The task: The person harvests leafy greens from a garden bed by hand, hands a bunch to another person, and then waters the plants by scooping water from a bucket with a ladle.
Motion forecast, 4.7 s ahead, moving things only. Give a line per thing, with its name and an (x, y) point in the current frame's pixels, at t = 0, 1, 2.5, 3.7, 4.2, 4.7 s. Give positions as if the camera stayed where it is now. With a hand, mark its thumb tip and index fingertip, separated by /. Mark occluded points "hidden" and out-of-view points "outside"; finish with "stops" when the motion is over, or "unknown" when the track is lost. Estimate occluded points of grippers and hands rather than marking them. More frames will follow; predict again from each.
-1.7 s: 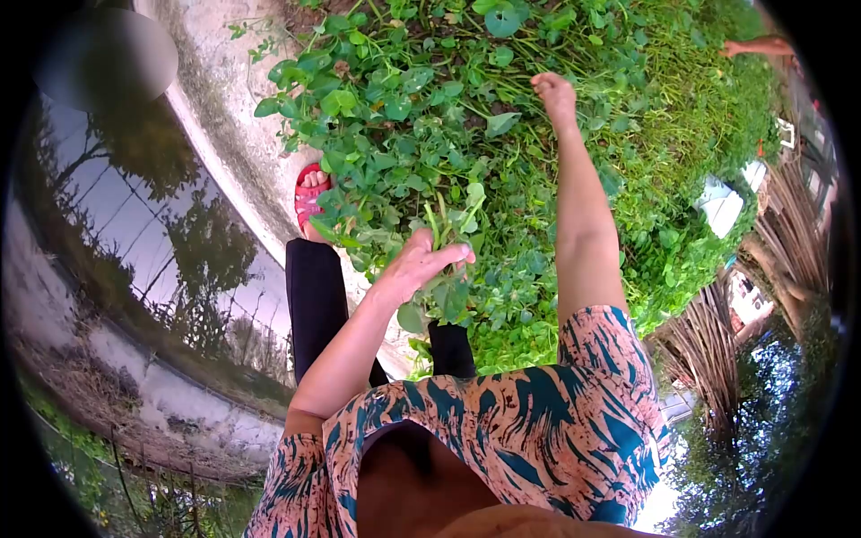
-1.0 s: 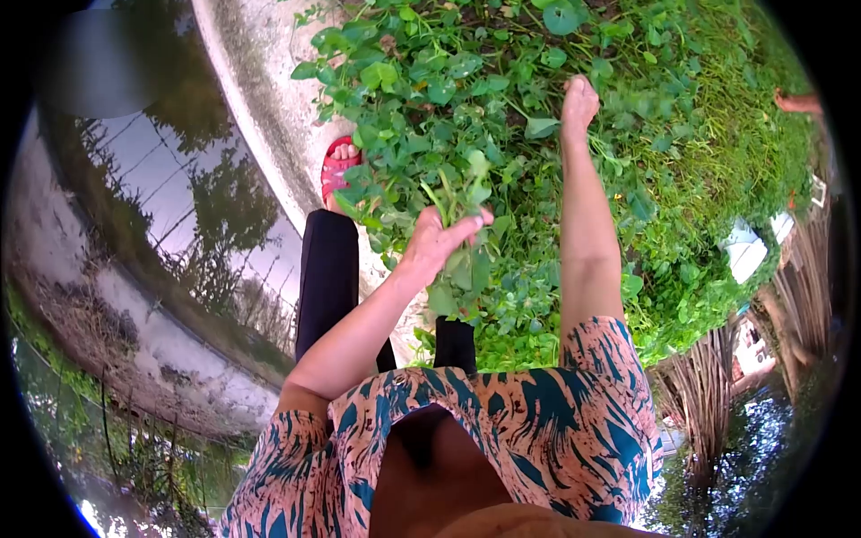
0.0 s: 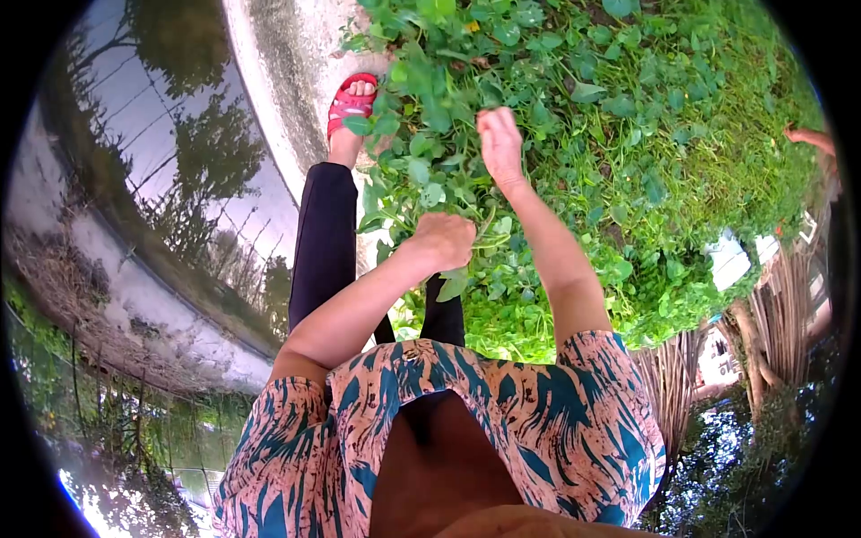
bunch of leafy greens: (464, 245) (481, 216) (444, 198) (555, 345) (529, 346) (438, 291)
left hand: (465, 253)/(455, 245) (491, 222)/(475, 226) (459, 184)/(461, 187) (550, 347)/(560, 326) (530, 348)/(528, 337) (421, 272)/(423, 272)
right hand: (486, 128)/(484, 130) (532, 130)/(521, 137) (496, 55)/(486, 50) (600, 346)/(598, 348) (593, 354)/(588, 344) (471, 156)/(463, 143)

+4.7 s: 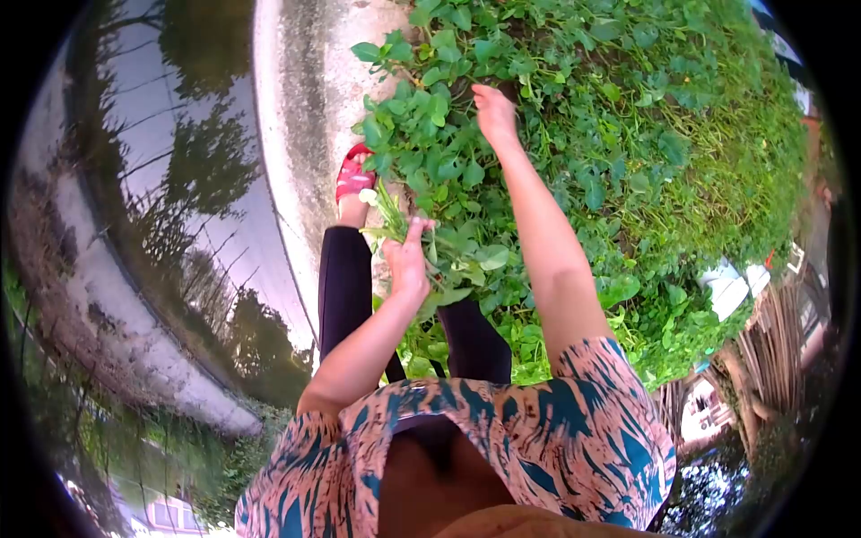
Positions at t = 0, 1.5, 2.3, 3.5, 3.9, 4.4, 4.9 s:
bunch of leafy greens: (433, 250) (419, 247) (426, 255) (448, 248) (463, 242) (470, 234) (467, 249)
left hand: (414, 217)/(414, 225) (424, 230)/(423, 233) (428, 236)/(427, 236) (452, 234)/(445, 219) (466, 230)/(465, 212) (483, 232)/(479, 222) (482, 229)/(472, 215)
right hand: (482, 101)/(475, 88) (445, 188)/(444, 189) (471, 188)/(472, 188) (461, 194)/(461, 189) (513, 146)/(502, 146) (546, 101)/(539, 103) (501, 183)/(484, 188)

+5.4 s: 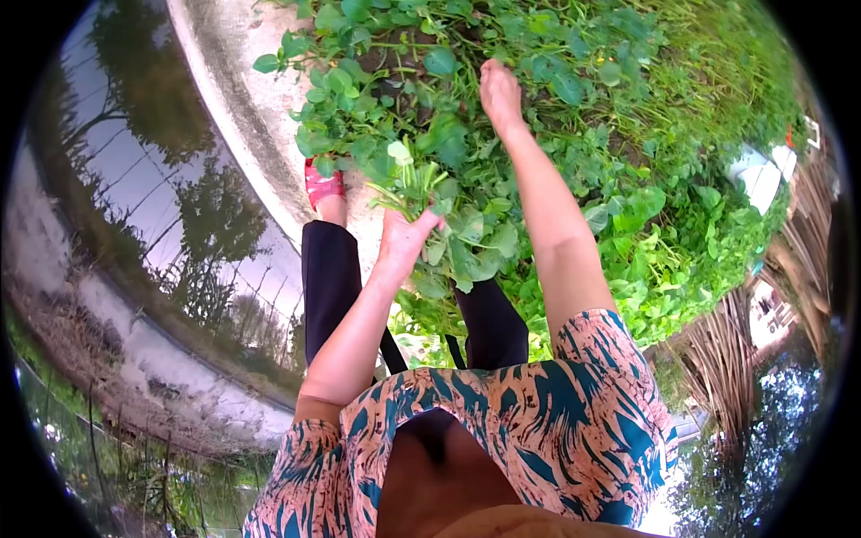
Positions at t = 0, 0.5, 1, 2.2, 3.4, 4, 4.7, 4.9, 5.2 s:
bunch of leafy greens: (439, 218) (429, 213) (461, 237) (489, 232) (453, 244) (424, 236) (416, 232) (414, 239) (416, 244)
left hand: (439, 207)/(438, 205) (432, 207)/(434, 208) (476, 237)/(471, 218) (505, 236)/(500, 219) (459, 241)/(444, 238) (436, 235)/(427, 228) (423, 225)/(415, 218) (418, 230)/(414, 224) (422, 237)/(417, 230)
right hand: (482, 75)/(482, 75) (483, 69)/(485, 67) (496, 197)/(484, 203) (523, 206)/(512, 215) (489, 219)/(488, 210) (452, 172)/(451, 155) (418, 107)/(410, 100) (434, 146)/(438, 137) (450, 146)/(454, 153)

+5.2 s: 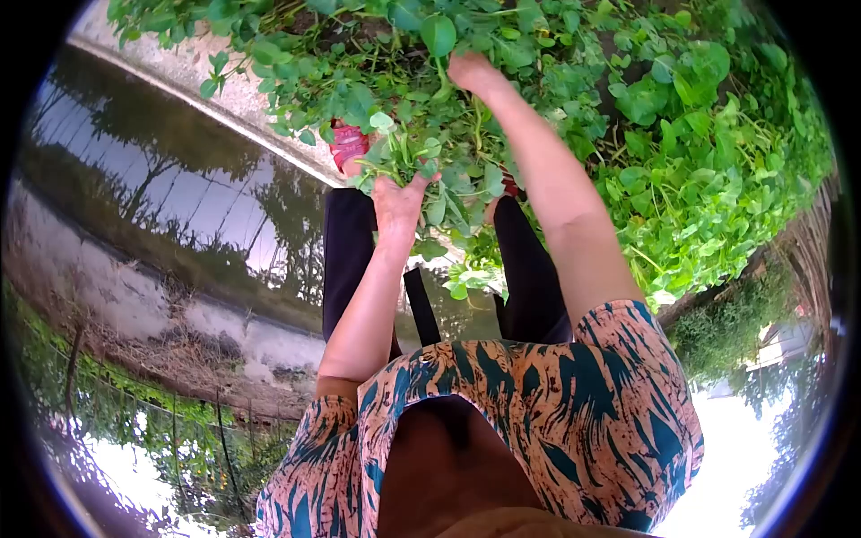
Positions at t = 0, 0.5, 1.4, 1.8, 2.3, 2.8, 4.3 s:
bunch of leafy greens: (422, 182) (447, 204) (424, 209) (409, 196) (416, 197) (445, 229) (437, 207)
left hand: (425, 172)/(419, 166) (455, 199)/(453, 174) (426, 200)/(425, 187) (418, 186)/(409, 175) (425, 187)/(421, 175) (443, 211)/(441, 196) (439, 199)/(432, 168)
right hand: (434, 61)/(448, 66) (471, 156)/(451, 156) (439, 132)/(435, 128) (413, 106)/(412, 104) (448, 124)/(445, 141) (490, 106)/(480, 103) (471, 87)/(469, 88)

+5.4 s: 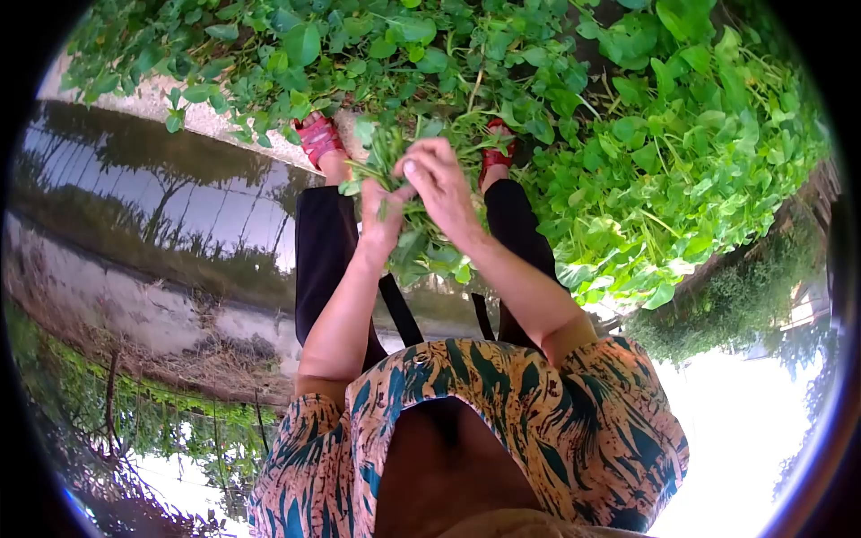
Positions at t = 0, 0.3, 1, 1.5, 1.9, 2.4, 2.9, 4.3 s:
bunch of leafy greens: (406, 199) (436, 228) (421, 197) (426, 184) (440, 195) (430, 183) (422, 172) (447, 167)
left hand: (417, 180)/(409, 168) (444, 226)/(421, 206) (417, 183)/(422, 171) (437, 180)/(428, 158) (441, 195)/(433, 174) (445, 192)/(438, 168) (435, 168)/(423, 146) (458, 172)/(444, 149)
right hand: (417, 161)/(411, 162) (457, 93)/(458, 93) (447, 76)/(445, 88) (443, 136)/(429, 126) (495, 145)/(497, 148) (488, 50)/(482, 45) (465, 86)/(462, 97) (466, 66)/(469, 70)

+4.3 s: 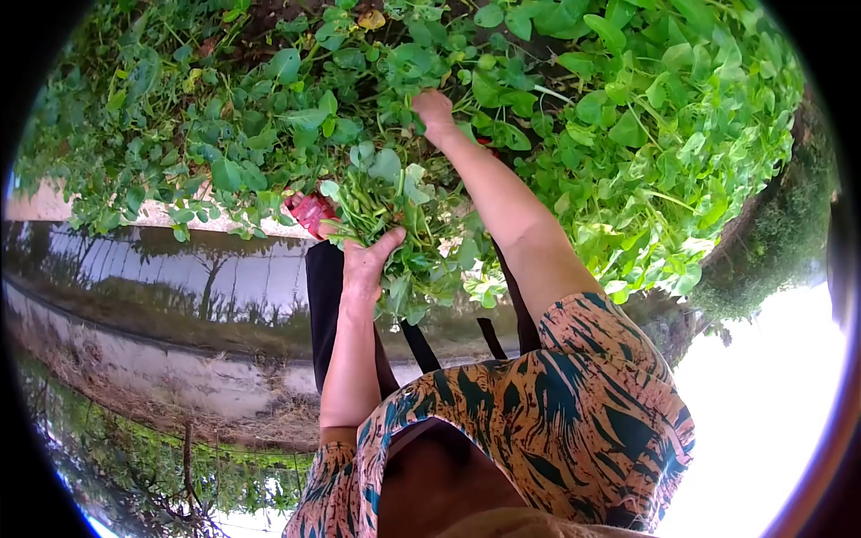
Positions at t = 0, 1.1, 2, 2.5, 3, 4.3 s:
bunch of leafy greens: (393, 229) (391, 216) (381, 218) (399, 287) (395, 279) (373, 257)
left hand: (401, 231)/(388, 210) (416, 225)/(391, 195) (398, 222)/(372, 189) (406, 317)/(416, 275) (376, 284)/(391, 275) (384, 275)/(377, 243)
right hand: (406, 108)/(413, 109) (497, 39)/(492, 25) (474, 29)/(469, 40) (428, 294)/(422, 296) (451, 22)/(449, 16) (440, 106)/(439, 102)

